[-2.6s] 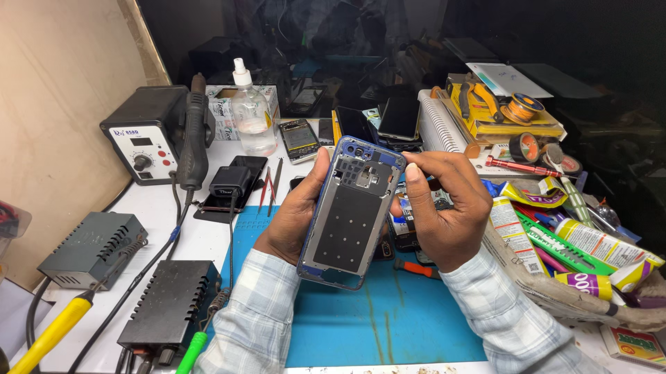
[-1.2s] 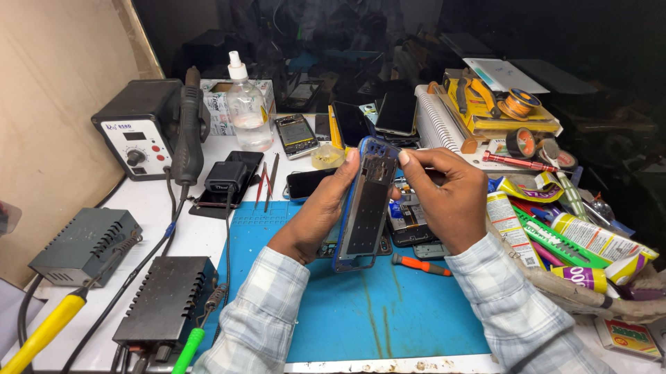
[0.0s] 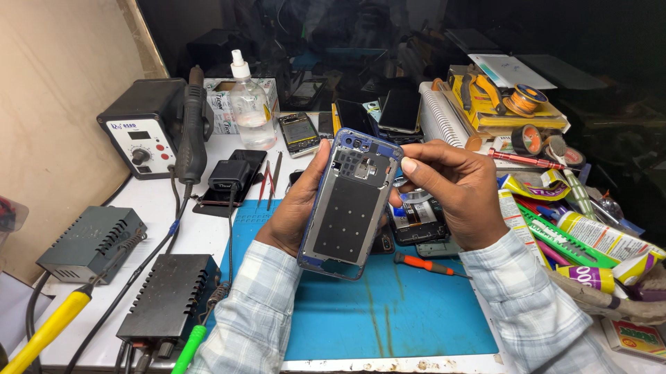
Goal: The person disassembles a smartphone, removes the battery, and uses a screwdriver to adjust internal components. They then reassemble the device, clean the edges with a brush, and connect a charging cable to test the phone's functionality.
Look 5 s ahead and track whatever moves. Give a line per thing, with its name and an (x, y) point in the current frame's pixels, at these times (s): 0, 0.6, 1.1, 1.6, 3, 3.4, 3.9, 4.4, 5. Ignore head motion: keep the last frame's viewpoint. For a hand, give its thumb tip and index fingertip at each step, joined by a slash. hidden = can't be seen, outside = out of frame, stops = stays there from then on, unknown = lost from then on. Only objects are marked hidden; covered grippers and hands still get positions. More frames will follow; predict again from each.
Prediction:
smartphone: (349, 205) (360, 206) (360, 206) (352, 204) (349, 207) (359, 226) (392, 288) (405, 284) (374, 318)
orange screwdriver: (429, 266) (429, 266) (429, 266) (429, 266) (465, 236) (473, 254) (482, 293) (493, 297) (508, 280)
left hand: (322, 142)/(387, 157) (344, 154)/(389, 172) (349, 154)/(391, 175) (334, 149)/(387, 167) (339, 190)/(363, 191) (353, 197)/(389, 192) (378, 233)/(411, 251) (402, 229)/(428, 250) (413, 323)/(405, 271)
right hand: (409, 164)/(399, 151) (407, 160)/(403, 155) (407, 162)/(402, 159) (405, 158)/(400, 157) (462, 235)/(490, 206) (463, 246)/(489, 215) (447, 285)/(438, 275) (452, 283)/(436, 281) (497, 250)/(538, 229)

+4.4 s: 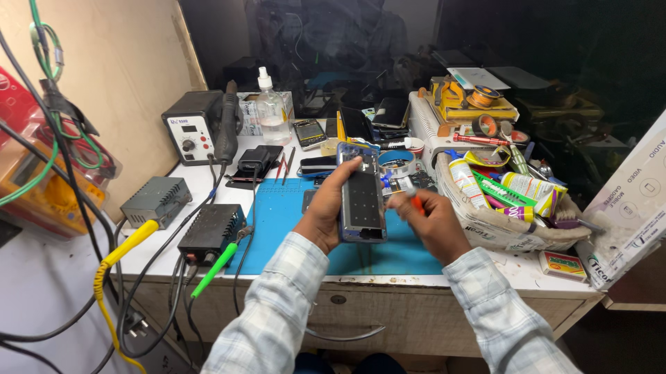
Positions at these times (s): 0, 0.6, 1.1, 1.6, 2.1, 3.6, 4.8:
smartphone: (361, 193) (349, 234) (350, 224) (349, 223) (350, 222) (351, 210) (350, 208)
orange screwdriver: (415, 202) (417, 180) (396, 194) (391, 194) (392, 196) (397, 193) (404, 191)
left hand: (356, 156)/(377, 175) (373, 232)/(374, 207) (369, 250)/(358, 203) (368, 248)/(357, 206) (368, 248)/(357, 206) (367, 232)/(355, 188) (368, 230)/(355, 184)
right hand: (396, 201)/(389, 205) (418, 173)/(441, 157) (396, 193)/(413, 175) (391, 195)/(407, 177) (394, 195)/(410, 178) (399, 191)/(416, 178) (413, 182)/(429, 173)

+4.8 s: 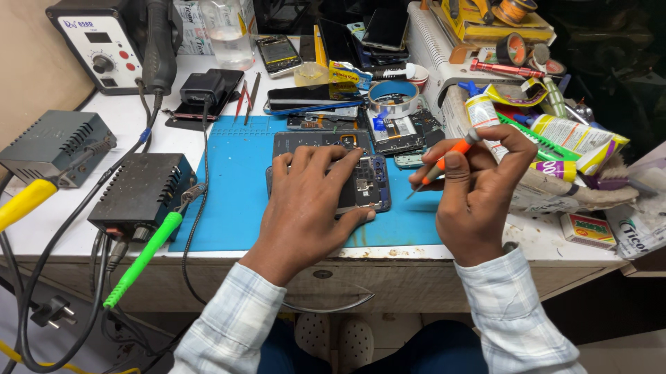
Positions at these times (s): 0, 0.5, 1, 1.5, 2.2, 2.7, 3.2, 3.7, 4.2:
smartphone: (349, 186) (336, 157) (331, 105) (327, 90) (282, 83) (282, 84) (283, 87) (282, 92) (278, 96)
orange screwdriver: (439, 166) (423, 171) (393, 172) stops
left hand: (374, 218)/(357, 150) (379, 159)/(341, 111) (333, 48)/(358, 80) (246, 29)/(334, 69) (258, 43)/(251, 58) (252, 46)/(267, 58) (264, 48)/(246, 66) (267, 51)/(247, 54) (249, 55)/(251, 60)
right hand: (447, 151)/(475, 138) (415, 171)/(415, 150) (392, 156)/(402, 123) (367, 69)/(367, 49) (335, 87)/(323, 77) (328, 95)/(322, 69) (332, 90)/(320, 72) (329, 104)/(315, 97) (333, 99)/(324, 88)

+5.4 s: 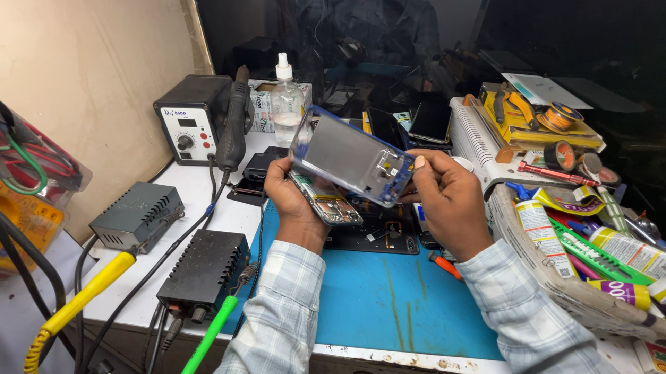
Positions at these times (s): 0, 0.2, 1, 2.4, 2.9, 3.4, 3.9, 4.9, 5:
smartphone: (325, 199) (331, 208) (331, 206) (317, 179) (336, 185) (371, 182) (433, 142) (371, 167) (372, 168)
blue phone midframe: (351, 158) (348, 171) (341, 170) (386, 211) (378, 230) (376, 239) stops
left hand: (287, 158)/(311, 145) (283, 151)/(304, 144) (282, 150)/(305, 143) (276, 154)/(302, 124) (300, 154)/(329, 131) (334, 154)/(368, 151) (349, 142)/(402, 178) (334, 139)/(395, 158) (336, 138)/(396, 157)
right hand: (419, 163)/(401, 158) (413, 163)/(402, 157) (418, 157)/(404, 149) (432, 170)/(421, 175) (411, 187)/(407, 181) (380, 200)/(374, 173) (453, 140)/(436, 152) (385, 217)/(383, 158) (385, 215)/(385, 159)

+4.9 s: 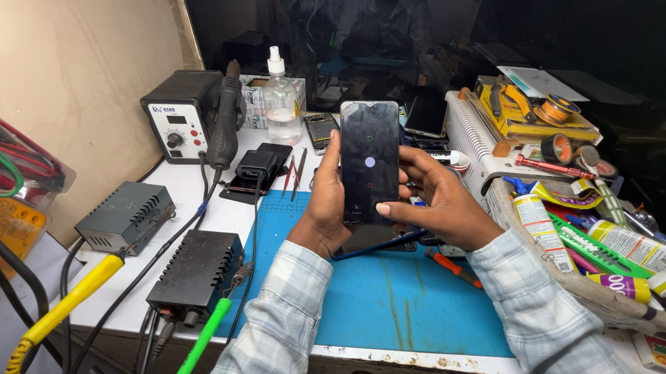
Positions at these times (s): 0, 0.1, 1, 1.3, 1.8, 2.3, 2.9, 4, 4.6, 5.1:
smartphone: (369, 162) (371, 162) (373, 162) (369, 160) (374, 171) (379, 174) (326, 150) (324, 150) (332, 154) (315, 150)
blue phone midframe: (377, 238) (377, 238) (377, 238) (377, 238) (377, 238) (377, 238) (377, 238) (377, 238) (377, 238) (352, 235)
left hand: (331, 134)/(395, 152) (333, 133)/(396, 151) (337, 132)/(401, 158) (330, 131)/(393, 151) (339, 137)/(404, 160) (348, 137)/(408, 163) (282, 141)/(341, 134) (283, 133)/(346, 137) (294, 132)/(353, 142) (274, 134)/(336, 137)
right hand: (385, 213)/(382, 153) (385, 211)/(384, 153) (400, 177)/(387, 153) (385, 211)/(387, 149) (422, 162)/(405, 158) (419, 171)/(405, 169) (415, 171)/(417, 164) (584, 135)/(589, 119) (529, 231)/(542, 201) (401, 251)/(398, 235)

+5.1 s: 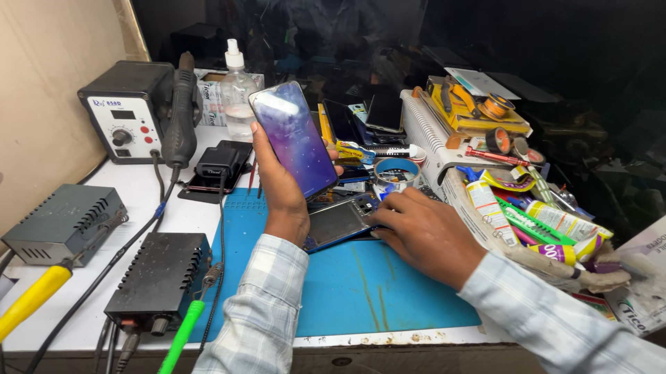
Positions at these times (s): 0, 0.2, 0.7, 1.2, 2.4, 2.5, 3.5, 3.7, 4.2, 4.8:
smartphone: (293, 141) (289, 141) (288, 140) (287, 141) (266, 141) (264, 139) (274, 141) (275, 141) (272, 143) (278, 142)
blue phone midframe: (341, 222) (334, 224) (370, 277) (351, 287) stops
blue tape roll: (395, 172) (395, 172) (395, 172) (395, 172) (390, 150) (394, 143) (404, 184) stops
green utility knife: (535, 225) (535, 225) (535, 225) (535, 225) hidden hidden (513, 209) (526, 176) (514, 215) (514, 215)
left hand: (251, 125)/(313, 128) (246, 128)/(308, 129) (244, 127)/(304, 125) (244, 126)/(305, 126) (221, 140)/(276, 124) (219, 139)/(278, 126) (228, 136)/(290, 129) (231, 138)/(284, 127) (229, 138)/(281, 128) (234, 135)/(294, 127)
right hand: (380, 239)/(376, 223) (364, 243)/(367, 230) (408, 309)/(410, 300) (392, 316)/(388, 300) (390, 168)/(401, 158) (402, 159)/(408, 150) (508, 233)/(520, 193) (547, 192)/(555, 171) (532, 198)/(546, 193) (527, 223)/(534, 212)

